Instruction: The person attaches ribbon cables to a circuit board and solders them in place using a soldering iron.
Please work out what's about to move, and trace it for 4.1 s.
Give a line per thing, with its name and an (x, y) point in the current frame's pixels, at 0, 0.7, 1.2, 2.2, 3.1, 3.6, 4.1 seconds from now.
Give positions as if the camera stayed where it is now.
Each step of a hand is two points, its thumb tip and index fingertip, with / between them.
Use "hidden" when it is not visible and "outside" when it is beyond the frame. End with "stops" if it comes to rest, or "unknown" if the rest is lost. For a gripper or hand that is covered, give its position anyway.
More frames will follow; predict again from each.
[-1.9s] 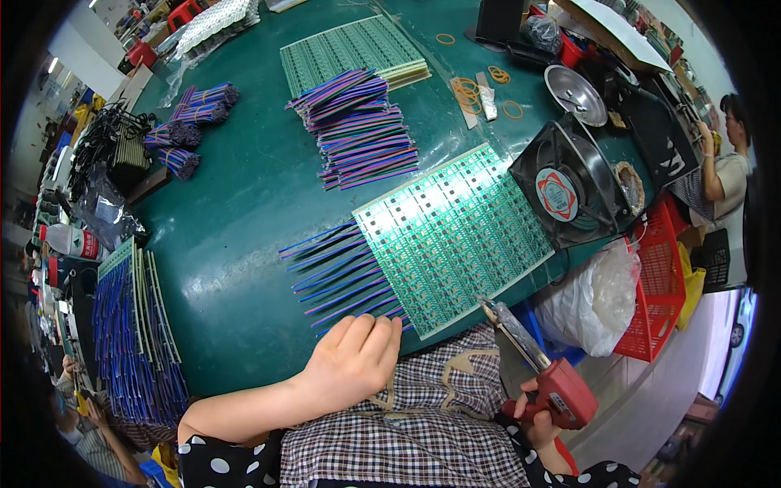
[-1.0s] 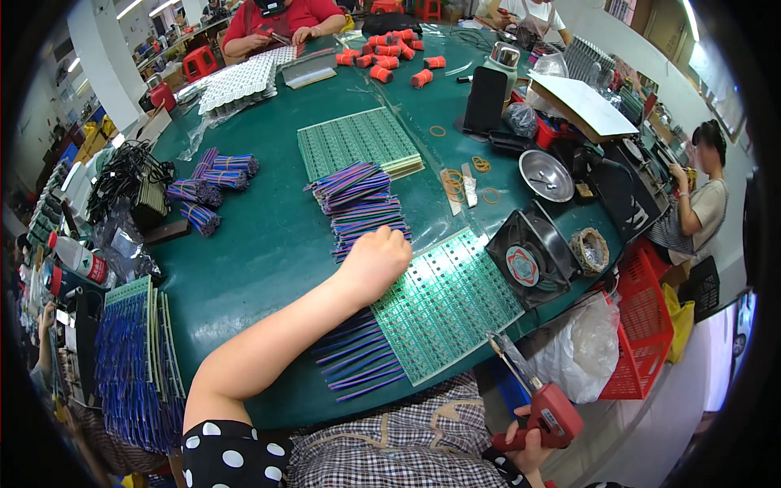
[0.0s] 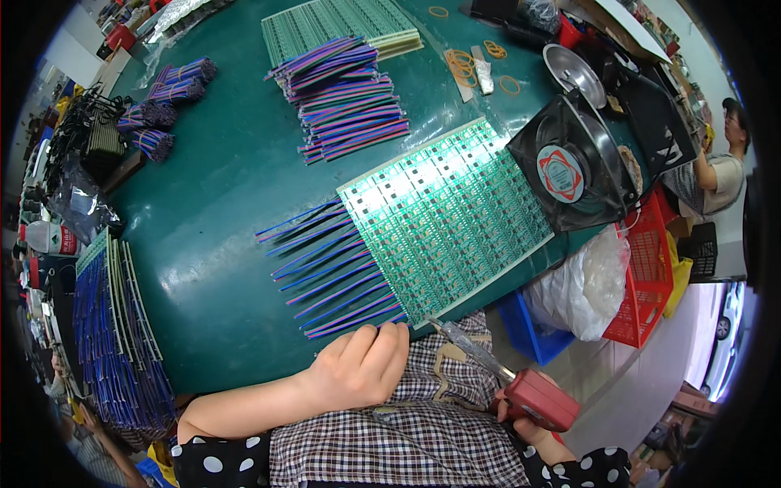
red soldering gun: (525, 390) (520, 391) (516, 388) (513, 391) (535, 385) (605, 389) (658, 322)
multicolored ribbon cable: (361, 333) (361, 329) (362, 330) (361, 333) (356, 334) (358, 361) (358, 361)
left hand: (384, 343)/(397, 326) (388, 343)/(396, 323) (384, 345)/(399, 324) (392, 338)/(394, 326) (390, 339)/(399, 324) (381, 356)/(396, 326) (374, 292)/(359, 230)
right hand: (510, 425)/(514, 384) (497, 427)/(506, 385) (495, 425)/(505, 377) (490, 428)/(505, 377) (518, 423)/(514, 382) (579, 405)/(600, 361) (633, 339)/(646, 323)

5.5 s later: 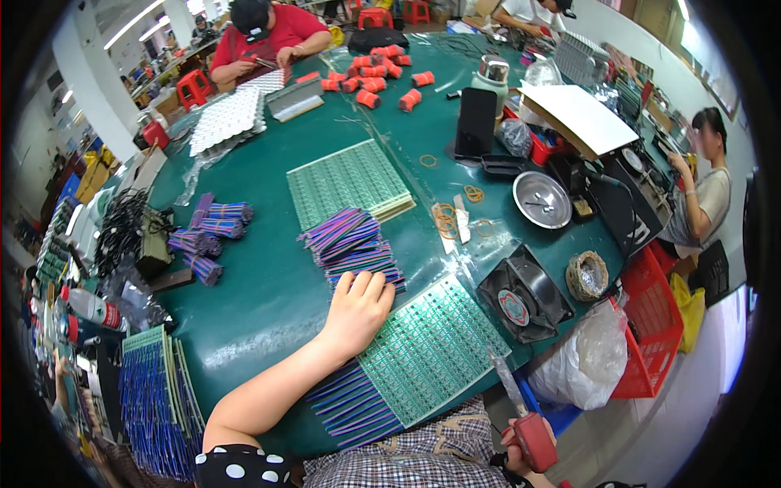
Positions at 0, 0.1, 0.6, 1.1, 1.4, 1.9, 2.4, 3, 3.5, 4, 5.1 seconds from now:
red soldering gun: (530, 429) (526, 424) (528, 420) (529, 422) (529, 420) (534, 417) (535, 424) (502, 418) (485, 416) (483, 415) (476, 414)
multicolored ribbon cable: hidden hidden (356, 301) (329, 309) (338, 324) hidden hidden (332, 379) stops
multicolored ribbon cable: hidden hidden (373, 300) (339, 323) stops
left hand: (384, 300)/(385, 289) (383, 301)/(383, 293) (365, 304)/(367, 300) (338, 309)/(337, 305) (339, 330)/(344, 322) (380, 384)/(383, 373) (379, 395)/(382, 386) (358, 369)/(364, 350) stops
right hand: (501, 451)/(513, 427) (501, 442)/(505, 425) (508, 443)/(527, 409) (506, 446)/(527, 412) (509, 443)/(514, 418) (508, 445)/(515, 414) (505, 452)/(514, 422) (478, 438)/(480, 428) (460, 455)/(460, 406) (457, 450)/(470, 404) (453, 445)/(465, 402)

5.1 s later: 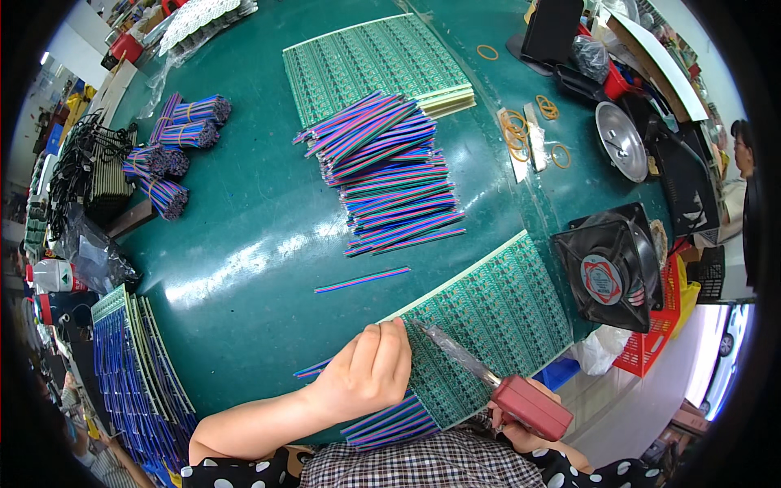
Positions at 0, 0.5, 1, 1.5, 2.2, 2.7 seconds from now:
red soldering gun: (516, 395) (518, 394) (545, 383) (555, 387) (546, 391) (521, 394)
multicolored ribbon cable: (361, 279) (361, 279) (361, 279) (363, 308) (365, 348) (358, 346)
left hand: (383, 341)/(394, 322) (383, 337)/(391, 322) (381, 345)/(388, 322) (381, 268)/(388, 255) (395, 344)/(402, 334) (389, 350)/(396, 330)
right hand: (484, 427)/(508, 382) (490, 428)/(512, 378) (523, 423)/(529, 370) (541, 424)/(539, 380) (526, 428)/(532, 376) (483, 431)/(509, 379)

